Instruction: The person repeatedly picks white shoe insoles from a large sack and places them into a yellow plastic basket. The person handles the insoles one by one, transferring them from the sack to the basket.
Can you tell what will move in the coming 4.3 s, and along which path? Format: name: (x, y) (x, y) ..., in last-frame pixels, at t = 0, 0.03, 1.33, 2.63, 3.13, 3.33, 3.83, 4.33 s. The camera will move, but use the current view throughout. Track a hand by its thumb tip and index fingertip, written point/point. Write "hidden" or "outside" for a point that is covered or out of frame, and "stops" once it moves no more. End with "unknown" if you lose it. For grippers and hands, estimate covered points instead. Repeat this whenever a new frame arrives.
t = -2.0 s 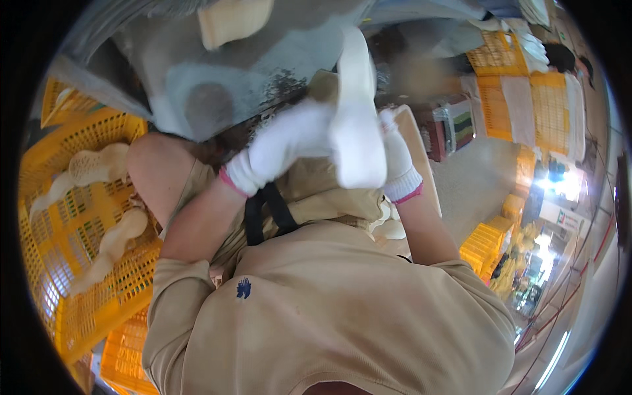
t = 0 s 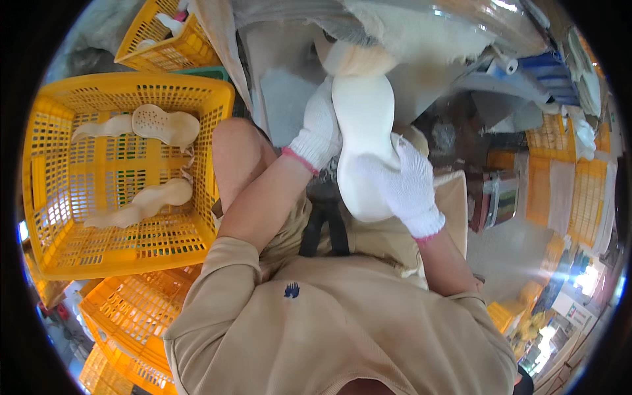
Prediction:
white shoe sole: (363, 143) (365, 149) (369, 135) (351, 144) (357, 141) (379, 128) (340, 126) (468, 234)
left hand: (341, 80)/(350, 72) (340, 78)/(352, 72) (344, 86)/(342, 79) (322, 85)/(339, 87) (326, 77)/(341, 86) (345, 105)/(354, 102) (326, 92)/(330, 92) (178, 125)/(169, 123)
right hand: (361, 159)/(375, 136) (363, 161)/(375, 139) (341, 145)/(390, 84) (346, 123)/(364, 103) (351, 122)/(384, 99) (368, 125)/(413, 103) (331, 119)/(362, 95) (466, 216)/(471, 200)

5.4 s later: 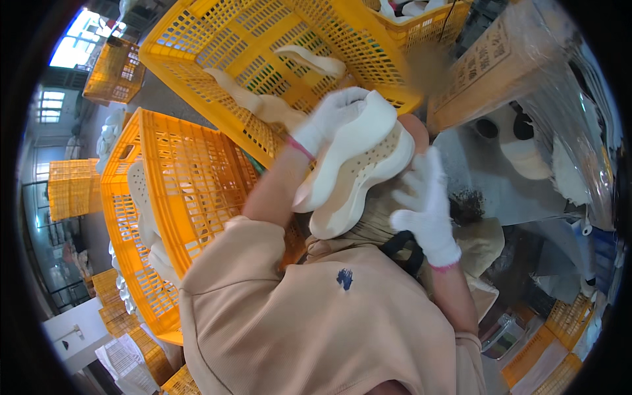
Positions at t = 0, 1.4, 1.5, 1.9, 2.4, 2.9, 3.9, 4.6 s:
white shoe sole: (355, 163) (519, 238) (526, 204) (482, 215) (513, 173) (503, 198) (464, 199) (477, 171)
left hand: (347, 91)/(357, 84) (523, 195)/(523, 194) (528, 168)/(528, 169) (506, 194)/(505, 186) (507, 161)/(502, 157) (512, 179)/(512, 191) (490, 135)/(497, 152) (482, 126)/(487, 145)
right hand: (392, 224)/(426, 166) (530, 252)/(544, 247) (536, 224)/(548, 218) (527, 193)/(531, 188) (530, 193)/(539, 197) (495, 237)/(504, 218) (480, 186)/(498, 169) (471, 177)/(490, 174)

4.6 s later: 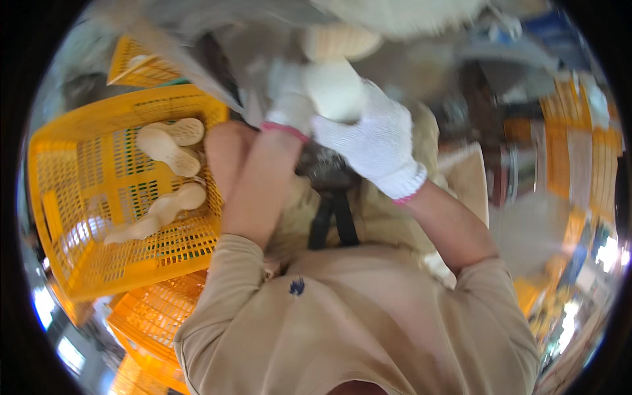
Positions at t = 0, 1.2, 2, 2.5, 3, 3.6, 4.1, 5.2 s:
white shoe sole: (331, 89) (376, 137) hidden hidden hidden hidden hidden hidden
white shoe sole: (167, 151) (167, 151) (165, 147) (348, 207) (427, 78) (436, 70) (400, 91) (366, 142)
left hand: (293, 45)/(319, 53) (323, 70)/(345, 63) (163, 148)/(161, 156) (283, 167)/(271, 150) (381, 38)/(393, 38) (393, 44)/(396, 48) (386, 60)/(382, 56) (332, 57)/(354, 66)
right hand: (307, 123)/(332, 90) (387, 196)/(391, 179) (481, 196)/(484, 194) (389, 166)/(380, 139) (435, 110)/(454, 86) (429, 86)/(458, 58) (396, 68)/(412, 49) (333, 130)/(336, 93)

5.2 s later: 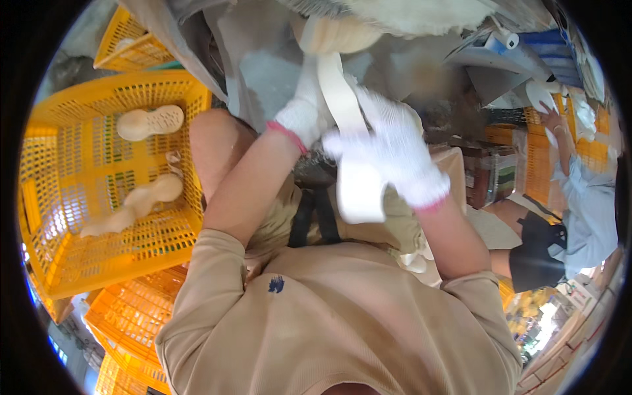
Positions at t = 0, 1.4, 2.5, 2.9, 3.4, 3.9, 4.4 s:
white shoe sole: (351, 138) (335, 125) (383, 144) (378, 136) hidden hidden hidden
white shoe sole: (150, 122) (150, 122) (150, 122) (150, 122) (150, 122) (150, 122) (134, 130)
white shoe sole: (153, 194) (153, 194) (153, 194) (153, 194) (154, 191) (164, 161) (162, 165)
left hand: (323, 51)/(344, 62) (302, 50)/(327, 46) (317, 66)/(353, 61) (308, 93)/(315, 100) (156, 179)/(166, 184) (158, 154)/(160, 160) (125, 138)/(132, 135)
right hand: (321, 124)/(325, 88) (303, 105)/(321, 78) (400, 192)/(397, 170) (379, 131)/(379, 111) (440, 182)/(441, 170) (400, 173)/(397, 150) (404, 175)/(406, 152)

